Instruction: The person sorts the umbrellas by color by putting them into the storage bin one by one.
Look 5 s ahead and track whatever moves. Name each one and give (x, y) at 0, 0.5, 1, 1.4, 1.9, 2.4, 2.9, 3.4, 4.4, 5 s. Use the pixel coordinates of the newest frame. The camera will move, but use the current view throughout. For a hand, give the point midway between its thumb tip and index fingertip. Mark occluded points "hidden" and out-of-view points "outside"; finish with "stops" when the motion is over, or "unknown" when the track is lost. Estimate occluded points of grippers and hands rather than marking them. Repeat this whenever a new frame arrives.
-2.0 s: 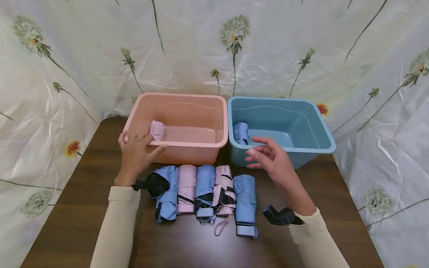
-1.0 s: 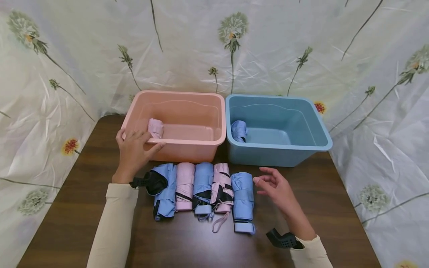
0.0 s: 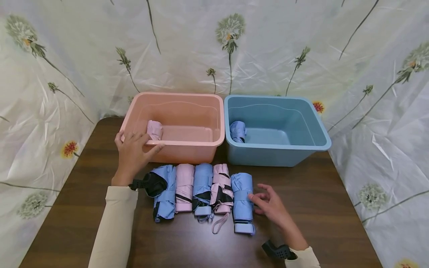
folded blue umbrella: (243, 203) (243, 203) (243, 202) (242, 203) (242, 203) (243, 203) (246, 203) (253, 203) (261, 198) (267, 196)
right hand: (260, 187) (256, 188) (254, 185) (251, 184) unknown

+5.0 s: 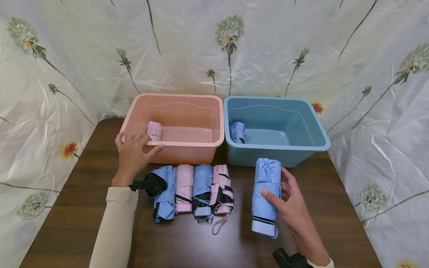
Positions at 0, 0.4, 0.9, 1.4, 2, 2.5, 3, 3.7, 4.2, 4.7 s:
folded blue umbrella: (266, 197) (270, 194) (283, 182) (293, 164) (294, 149) (288, 134) (283, 121) (274, 116) (271, 120) (268, 124)
right hand: (278, 176) (283, 173) (296, 163) (305, 148) (307, 133) (301, 117) (294, 106) (285, 103) (282, 109) (279, 114)

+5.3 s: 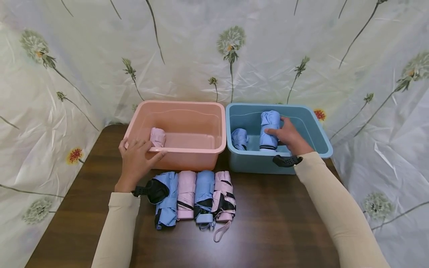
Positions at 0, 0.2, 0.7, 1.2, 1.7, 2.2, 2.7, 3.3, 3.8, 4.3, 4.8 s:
folded blue umbrella: (269, 132) (269, 132) (266, 134) (255, 141) stops
right hand: (280, 124) (279, 125) (277, 127) (274, 128) (274, 129) (273, 127) (274, 123) (276, 121) (277, 121) (275, 127) (268, 141)

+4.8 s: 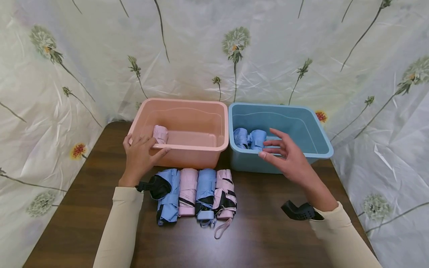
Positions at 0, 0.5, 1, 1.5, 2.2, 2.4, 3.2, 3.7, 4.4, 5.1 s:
right hand: (271, 141) (256, 162) (249, 171) (242, 179) (234, 180) (233, 179) (230, 182) (233, 183) (237, 184) (240, 184)

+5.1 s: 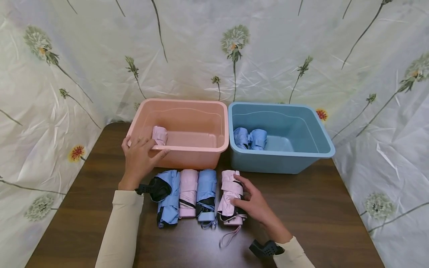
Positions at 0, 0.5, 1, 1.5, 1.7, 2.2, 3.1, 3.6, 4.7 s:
folded pink umbrella with black lining: (231, 197) (231, 196) (231, 194) (230, 191) (231, 190) (233, 182) (229, 158) (226, 147) (217, 131)
right hand: (240, 185) (239, 183) (240, 181) (240, 178) (242, 176) (244, 169) (240, 146) (238, 135) (229, 119)

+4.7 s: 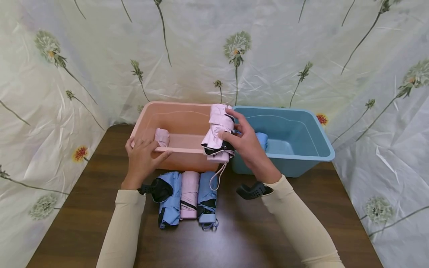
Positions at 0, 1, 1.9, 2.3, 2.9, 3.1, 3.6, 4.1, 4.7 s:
folded pink umbrella with black lining: (219, 132) (202, 119) (198, 118) (197, 122) (194, 131) (194, 132) (191, 133) (180, 142) (180, 142)
right hand: (231, 121) (215, 108) (210, 109) (209, 114) (203, 122) stops

